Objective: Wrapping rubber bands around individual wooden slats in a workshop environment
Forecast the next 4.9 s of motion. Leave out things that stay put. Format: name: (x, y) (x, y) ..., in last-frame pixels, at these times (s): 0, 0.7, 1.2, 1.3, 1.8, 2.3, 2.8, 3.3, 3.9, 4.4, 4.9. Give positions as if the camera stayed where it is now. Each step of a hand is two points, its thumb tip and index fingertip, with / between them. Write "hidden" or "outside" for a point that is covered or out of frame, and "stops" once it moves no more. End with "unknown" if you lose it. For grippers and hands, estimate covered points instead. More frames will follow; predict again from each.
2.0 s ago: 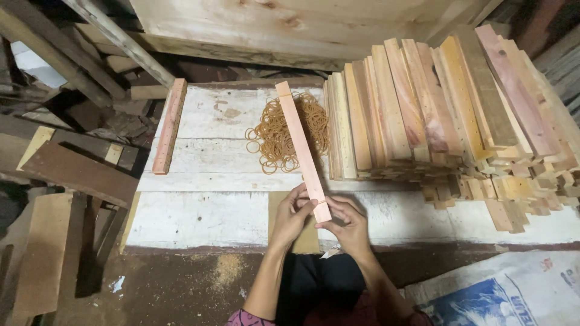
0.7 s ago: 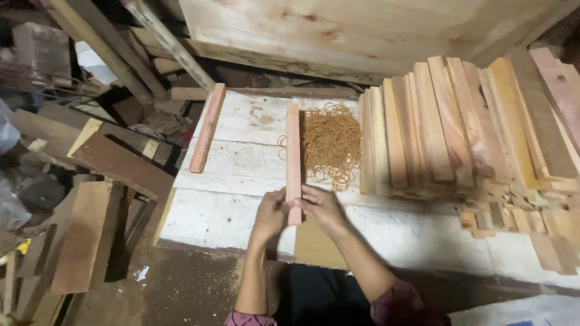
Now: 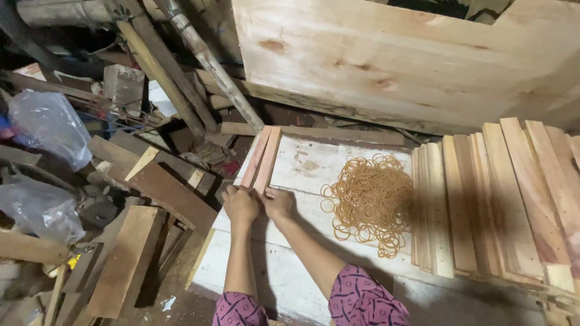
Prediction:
pink wooden slat bundle: (267, 161) (264, 175) stops
pale yellowish wooden slat bundle: (440, 208) (440, 208) (443, 213) (443, 214) (438, 228) (371, 269) (349, 276) (345, 279) (339, 275) stops
tan rubber band: hidden hidden hidden hidden hidden hidden hidden hidden hidden (388, 219) (421, 280)
left hand: (252, 198)/(252, 193) (282, 203)/(273, 183) (425, 268)/(428, 254) (430, 269)/(431, 254) (441, 280)/(420, 257) (322, 318)/(336, 282) (382, 297)/(393, 279) (392, 302)/(400, 276) (399, 296)/(397, 276) (398, 297)/(398, 277) (396, 299)/(396, 281)
right hand: (258, 195)/(264, 188) (285, 210)/(283, 197) (460, 293)/(462, 288) (462, 289)/(462, 285) (437, 300)/(446, 293) (406, 250)/(403, 234) (395, 286)/(394, 280) (424, 291)/(421, 279) (383, 230)/(378, 224) (389, 218)/(387, 211) (418, 282)/(423, 272)

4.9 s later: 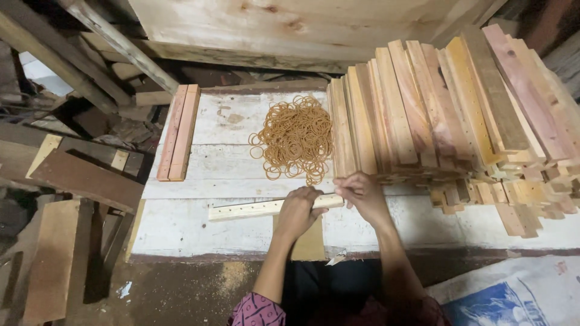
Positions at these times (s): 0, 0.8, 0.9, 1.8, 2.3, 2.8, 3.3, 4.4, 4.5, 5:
pale yellowish wooden slat bundle: (276, 206) (276, 197) (278, 201) (282, 214) (283, 215) (278, 166) (287, 185) (266, 209) stops
tan rubber band: (338, 187) (338, 214) (338, 208) (334, 214) (338, 217) (290, 215) (230, 211) (218, 217) stops
left hand: (324, 211)/(322, 196) (327, 191)/(321, 174) (330, 197)/(324, 180) (330, 224)/(322, 203) (330, 228)/(323, 206) (301, 178)/(262, 170) (277, 202)/(276, 184) (307, 212)/(306, 197) stops
right hand: (335, 189)/(339, 182) (368, 232)/(350, 254) (366, 216)/(360, 209) (333, 219)/(331, 200) (335, 211)/(335, 205) (320, 206)/(311, 199) (341, 162)/(353, 146) (285, 167)/(285, 163) (286, 166)/(286, 164) (302, 156)/(302, 151)

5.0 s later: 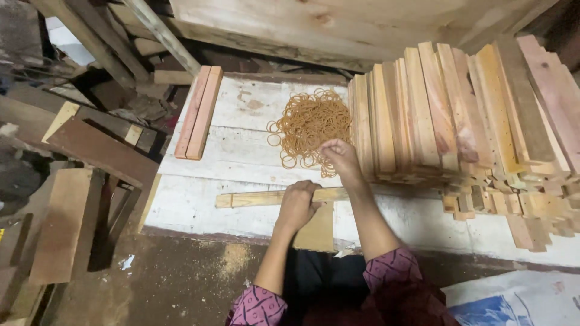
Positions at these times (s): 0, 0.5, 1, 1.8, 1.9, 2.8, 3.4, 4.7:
pale yellowish wooden slat bundle: (282, 197) (286, 199) (294, 203) (296, 209) (296, 211) (322, 166) (280, 145) (215, 104)
tan rubber band: (232, 200) (232, 200) (238, 202) (240, 207) (240, 205) (306, 112) (286, 96) hidden
tan rubber band: (323, 152) (341, 185) (350, 204) hidden hidden (337, 226) (278, 195) hidden
left hand: (320, 205)/(321, 190) (321, 209)/(323, 193) (336, 215)/(340, 191) (339, 222)/(349, 204) (336, 226)/(348, 209) (330, 203)/(327, 195) (273, 176)/(272, 166) (208, 136)/(208, 131)
right hand: (321, 149)/(321, 144) (334, 186)/(340, 175) (339, 212)/(347, 196) (357, 206)/(356, 198) (350, 208)/(350, 202) (323, 214)/(323, 206) (275, 189)/(284, 161) (210, 138)/(218, 129)

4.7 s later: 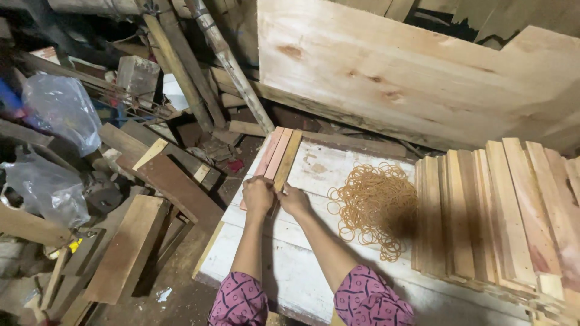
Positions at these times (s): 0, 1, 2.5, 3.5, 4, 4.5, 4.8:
peach and cream wooden slat bundle: (508, 210) (512, 211) (496, 212) (348, 278) stops
left hand: (272, 189)/(273, 184) (491, 238)/(492, 227) (491, 245)/(483, 235) (370, 313)/(376, 273) (383, 298)/(385, 276) stops
right hand: (275, 192)/(282, 184) (516, 257)/(522, 250) (494, 257)/(507, 242) (400, 289)/(414, 288) (428, 287)/(415, 286) (423, 292)/(414, 289) (423, 291)/(412, 291)

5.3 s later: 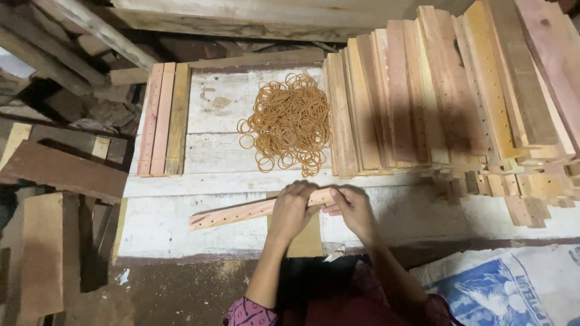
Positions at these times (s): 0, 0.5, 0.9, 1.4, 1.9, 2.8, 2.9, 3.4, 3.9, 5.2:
peach and cream wooden slat bundle: (266, 208) (264, 210) (265, 208) (264, 211) (263, 219) (263, 221) (265, 221) (265, 187) (273, 170) (290, 210)
tan rubber band: hidden hidden (292, 119) (312, 161) (324, 213) (325, 209) (329, 213) (320, 215) (312, 216) hidden
left hand: (322, 208)/(320, 191) (324, 208)/(318, 189) (321, 209)/(317, 190) (322, 210)/(318, 192) (322, 226)/(321, 205) (327, 221)/(324, 201) (324, 226)/(320, 204) (310, 213)/(292, 213) (314, 208)/(305, 195) (242, 240)/(240, 222)
right hand: (332, 190)/(328, 193) (299, 129)/(292, 134) (294, 120)/(287, 122) (315, 149)/(313, 146) (317, 223)/(321, 199) (326, 206)/(325, 193) (324, 206)/(322, 197) (332, 205)/(326, 194) (314, 215)/(317, 201) (353, 186)/(350, 182)

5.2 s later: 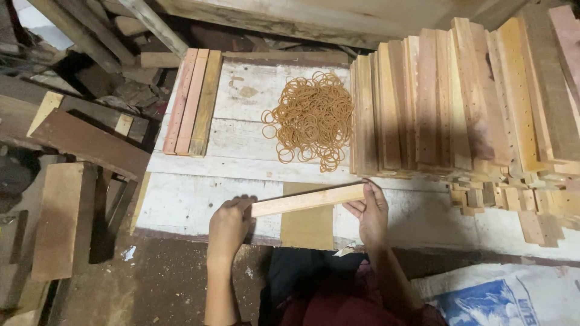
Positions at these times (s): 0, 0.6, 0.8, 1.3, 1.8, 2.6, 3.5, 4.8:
peach and cream wooden slat bundle: (304, 201) (285, 202) (284, 201) (283, 200) (279, 199) (286, 205) (291, 203) (327, 139)
tan rubber band: hidden (231, 212) (229, 212) (227, 210) (228, 210) (226, 213) (229, 217) (317, 78)
tan rubber band: hidden hidden hidden hidden hidden (360, 181) (351, 191) (338, 203)
left hand: (254, 225)/(254, 207) (328, 211)/(328, 181) (332, 205)/(332, 182) (330, 200)/(329, 181) (328, 198)/(327, 182) (334, 209)/(335, 188) (344, 202)/(343, 182) (335, 194)/(330, 177)
right hand: (368, 185)/(365, 181) (354, 184)/(351, 176) (352, 183)/(349, 175) (348, 187)/(352, 186) (301, 152)/(301, 152) (359, 183)/(358, 172) (374, 195)/(358, 186) (337, 211)/(349, 192)

